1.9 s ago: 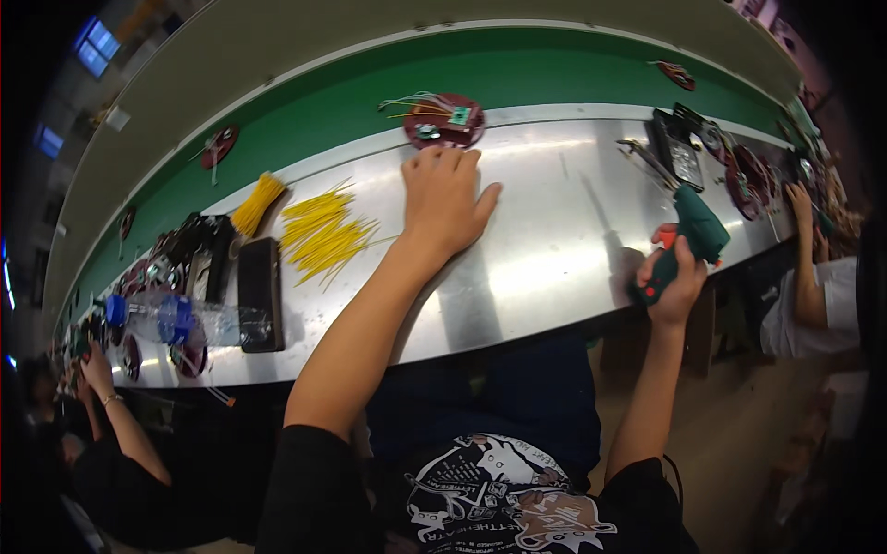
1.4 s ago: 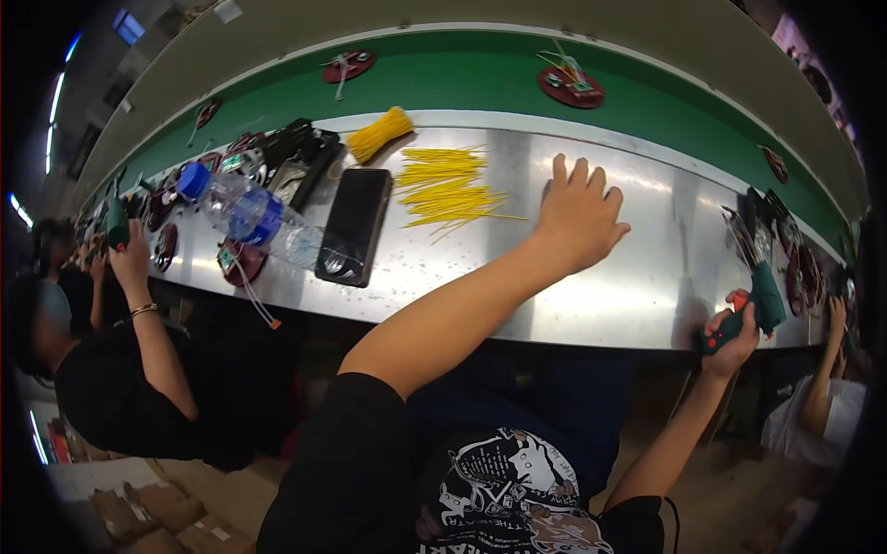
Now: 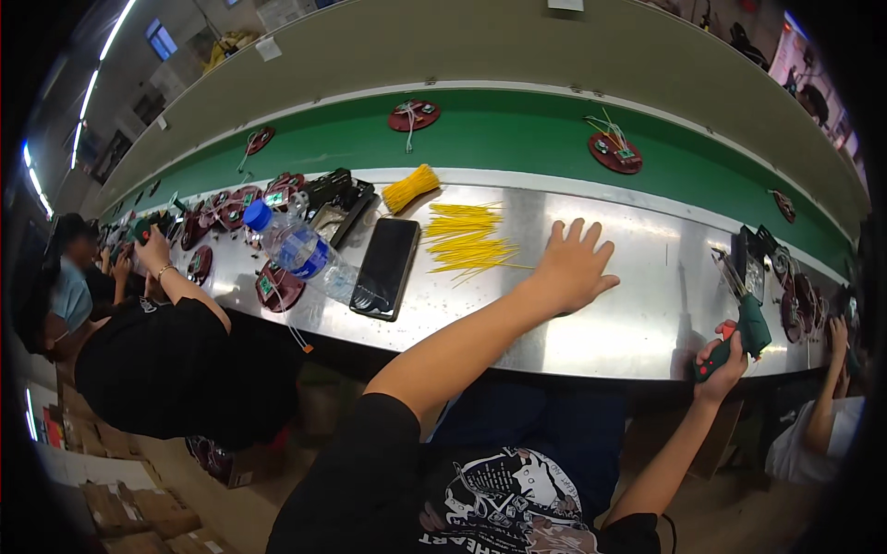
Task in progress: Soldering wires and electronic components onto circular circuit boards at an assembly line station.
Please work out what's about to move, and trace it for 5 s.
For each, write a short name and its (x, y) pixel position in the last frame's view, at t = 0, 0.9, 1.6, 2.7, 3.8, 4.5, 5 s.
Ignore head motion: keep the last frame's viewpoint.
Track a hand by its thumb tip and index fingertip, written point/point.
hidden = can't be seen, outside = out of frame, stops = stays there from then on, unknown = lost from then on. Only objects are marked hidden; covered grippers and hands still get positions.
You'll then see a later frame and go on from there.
round maroon plate with circuit board: hidden hidden hidden hidden (267, 191) (141, 214) (593, 323)
left hand: (612, 281)/(605, 246) (523, 137)/(514, 128) (592, 234)/(583, 222) (262, 289)/(248, 280) (276, 190)/(249, 188) (105, 259)/(110, 147) (596, 336)/(615, 287)

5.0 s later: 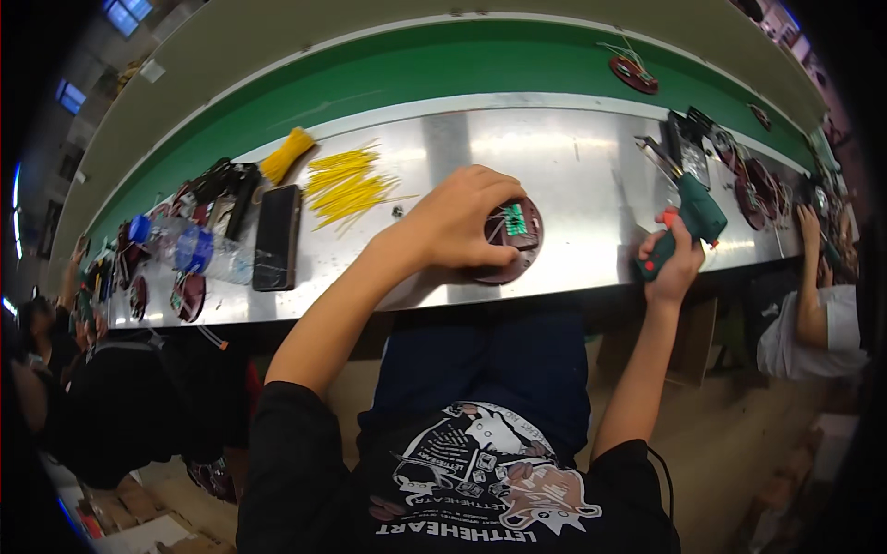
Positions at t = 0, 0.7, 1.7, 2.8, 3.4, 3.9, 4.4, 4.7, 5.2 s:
left hand: (511, 254)/(522, 195) (440, 237)/(443, 228) (492, 236)/(485, 211) (477, 231)/(476, 220) (499, 222)/(504, 211) (505, 227)/(513, 218) (501, 233)/(513, 224) (498, 221)/(494, 218) (503, 229)/(506, 223)

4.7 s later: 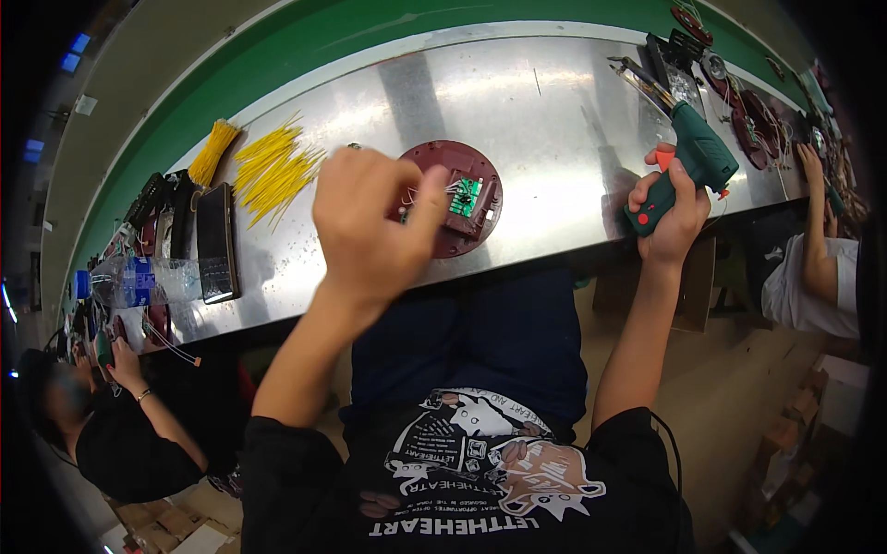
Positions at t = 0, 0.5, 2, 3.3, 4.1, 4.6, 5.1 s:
green soldering gun: (701, 150) (702, 153) (690, 155) (622, 216) (597, 224) (591, 221) (595, 216)
round maroon plate with circuit board: (446, 198) (445, 198) (442, 210) (409, 228) stops
left hand: (433, 184)/(426, 181) (446, 191)/(447, 183) (445, 210)/(465, 187) (405, 212)/(402, 193) (387, 220)/(384, 207) stops
right hand: (675, 162)/(659, 146) (677, 165)/(659, 148) (672, 176)/(646, 161) (616, 262)/(586, 210) (590, 277)/(565, 230) (584, 273)/(562, 228) (587, 269)/(569, 225)

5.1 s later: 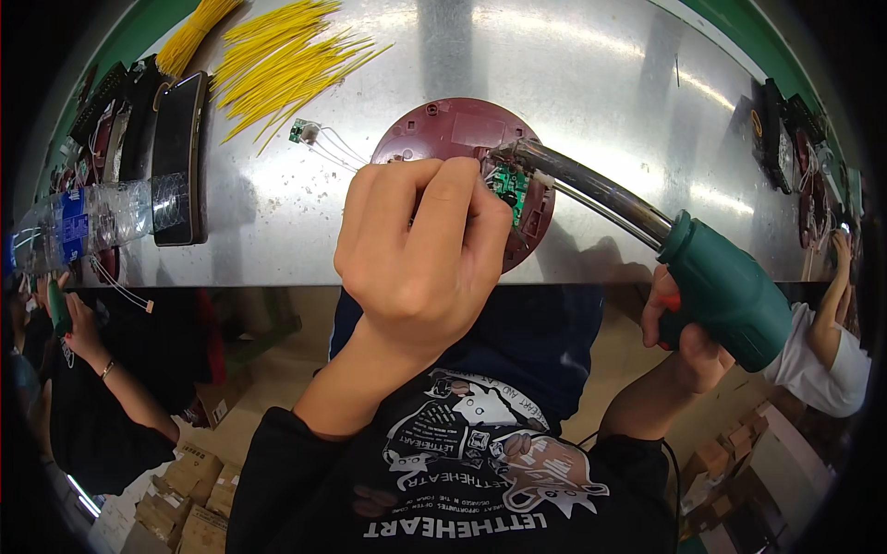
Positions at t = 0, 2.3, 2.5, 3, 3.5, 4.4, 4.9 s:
green soldering gun: (714, 277) (756, 265) (771, 215) (765, 187) (768, 182) stops
left hand: (456, 174)/(466, 157) (455, 176)/(465, 159) (455, 175)/(465, 159) (459, 174)/(469, 158) (465, 169)/(472, 154) (459, 177)/(481, 155) (309, 59)/(301, 51)
right hand: (693, 339)/(671, 260) (738, 324)/(700, 245) (761, 264)/(711, 203) (756, 216)/(706, 173) (761, 207)/(716, 166) (753, 197)/(713, 161) (752, 199)/(716, 164)

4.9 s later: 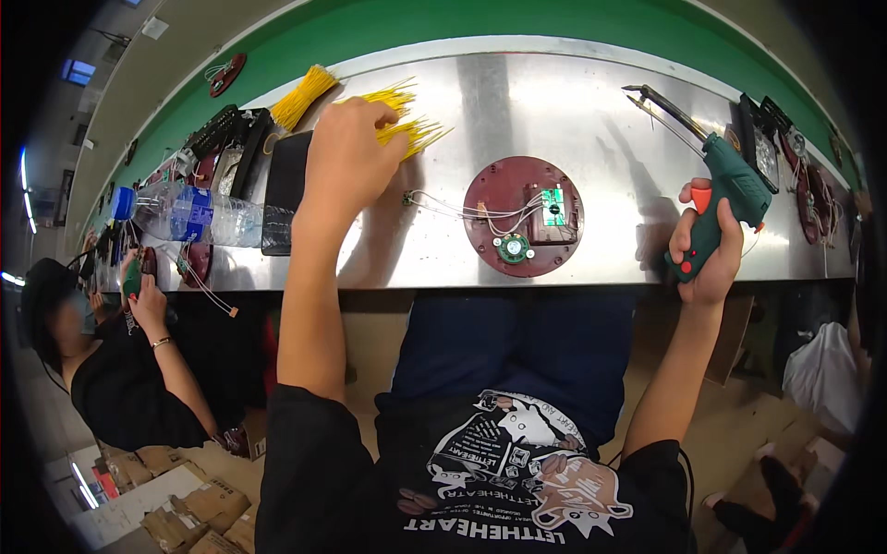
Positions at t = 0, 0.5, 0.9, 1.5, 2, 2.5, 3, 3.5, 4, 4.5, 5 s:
green soldering gun: (732, 180) (730, 178) (729, 178) (724, 183) (727, 270) (697, 297) (697, 290) (732, 281) (730, 294) (705, 297) (697, 292)
short yellow wires: hidden hidden (380, 126) (438, 130) (523, 196) (537, 207) (536, 209) (538, 208) (540, 207) (519, 216) (537, 213)
left hand: (400, 133)/(393, 127) (398, 119)/(396, 114) (400, 120)/(400, 116) (428, 138)/(428, 134) (488, 199)/(498, 181) (517, 227)/(523, 211) (517, 232)/(525, 212) (520, 233)/(526, 212) (520, 230)/(526, 211) (485, 195)/(490, 170) (516, 232)/(526, 214)
right hand: (727, 200)/(694, 181) (725, 196)/(693, 182) (724, 195)/(692, 181) (717, 202)/(685, 189) (707, 307)/(693, 243) (683, 336)/(669, 289) (682, 332)/(670, 282) (709, 324)/(690, 276) (703, 335)/(686, 285) (686, 340)/(672, 286) (680, 332)/(666, 287)

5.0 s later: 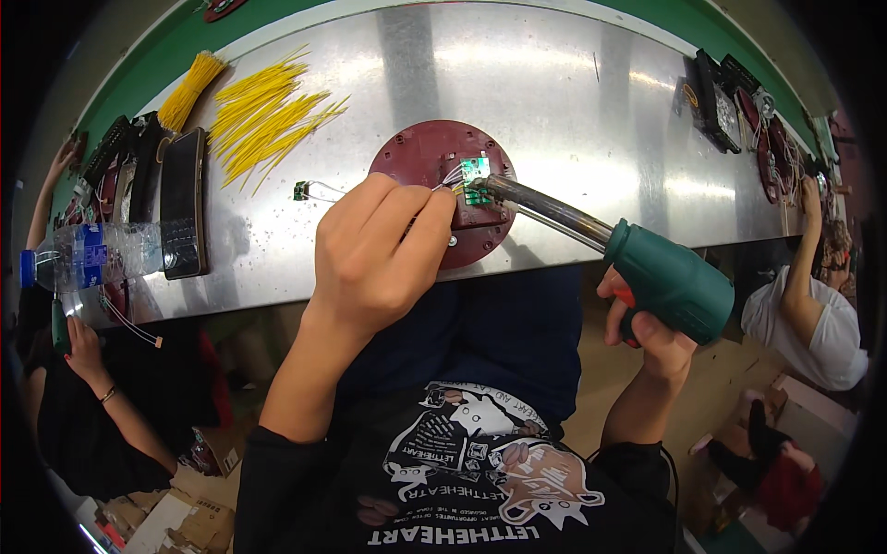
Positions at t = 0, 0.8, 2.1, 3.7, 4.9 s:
green soldering gun: (660, 271) (677, 272) (704, 146) (719, 193) (719, 170)
round maroon plate with circuit board: (442, 194) (442, 194) (451, 197) outside outside
round maroon plate with circuit board: (224, 7) (224, 7) (224, 7) outside (531, 173)
short yellow wires: (456, 190) (456, 187) hidden outside outside
left hand: (432, 214)/(441, 193) (434, 211)/(445, 191) (439, 198)/(450, 179) outside (502, 158)/(518, 153)
right hand: (642, 321)/(621, 264) (648, 320)/(635, 241) (694, 159)/(661, 151) (696, 187)/(683, 173) (699, 176)/(676, 165)

